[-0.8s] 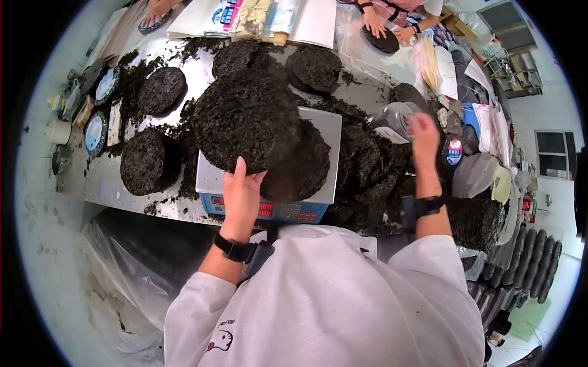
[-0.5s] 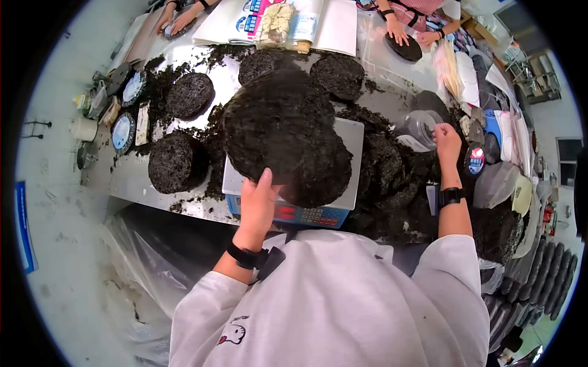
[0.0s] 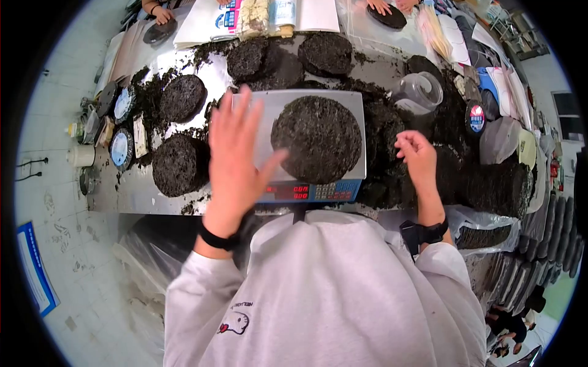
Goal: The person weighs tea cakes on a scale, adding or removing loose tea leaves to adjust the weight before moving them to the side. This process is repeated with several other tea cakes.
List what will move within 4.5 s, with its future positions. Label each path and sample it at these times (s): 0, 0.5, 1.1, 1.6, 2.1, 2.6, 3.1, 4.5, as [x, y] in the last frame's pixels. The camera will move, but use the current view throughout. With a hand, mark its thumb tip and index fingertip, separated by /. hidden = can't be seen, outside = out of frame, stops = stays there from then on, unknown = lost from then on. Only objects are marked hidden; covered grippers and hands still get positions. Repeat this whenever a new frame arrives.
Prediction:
round dark tea cake: [316, 139] [316, 139] [308, 130] [310, 135] [186, 69] [207, 73] stops
round dark tea cake: hidden [442, 169] [442, 169] [442, 169] [442, 169] [445, 167] [472, 172] [302, 135]
round dark tea cake: [178, 165] [178, 165] [178, 165] [178, 165] [178, 165] [187, 155] [183, 159] [138, 146]
left hand: [280, 151]/[264, 100] [308, 120]/[312, 84] [324, 155]/[330, 131] [278, 128]/[260, 116] [169, 100]/[166, 91] [199, 163]/[193, 157] [206, 178]/[191, 156] [140, 165]/[137, 159]
right hand: [400, 138]/[398, 135] [369, 145]/[380, 133] [343, 141]/[353, 128] [352, 140]/[360, 130] [397, 171]/[404, 157] [428, 180]/[445, 172] [472, 196]/[475, 190] [350, 175]/[346, 159]

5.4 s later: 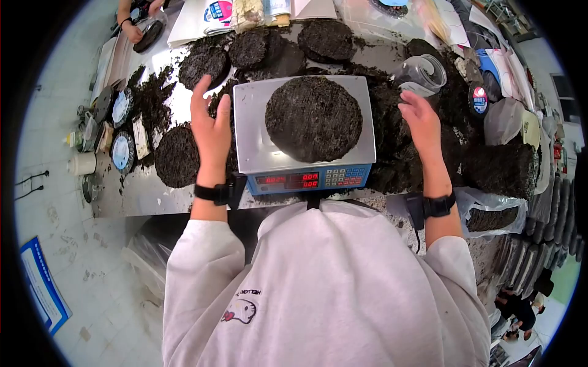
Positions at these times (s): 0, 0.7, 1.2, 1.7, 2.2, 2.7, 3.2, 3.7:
left hand: [230, 96]/[214, 77] [317, 158]/[314, 116] [317, 163]/[322, 124] [308, 156]/[323, 123] [313, 154]/[315, 117] [249, 126]/[232, 91] [295, 143]/[290, 118] [329, 143]/[325, 107]
right hand: [400, 104]/[402, 92] [347, 116]/[355, 106] [408, 100]/[412, 94] [413, 145]/[419, 147] [361, 118]/[361, 114] [445, 104]/[442, 93] [349, 123]/[353, 115] [347, 106]/[338, 95]

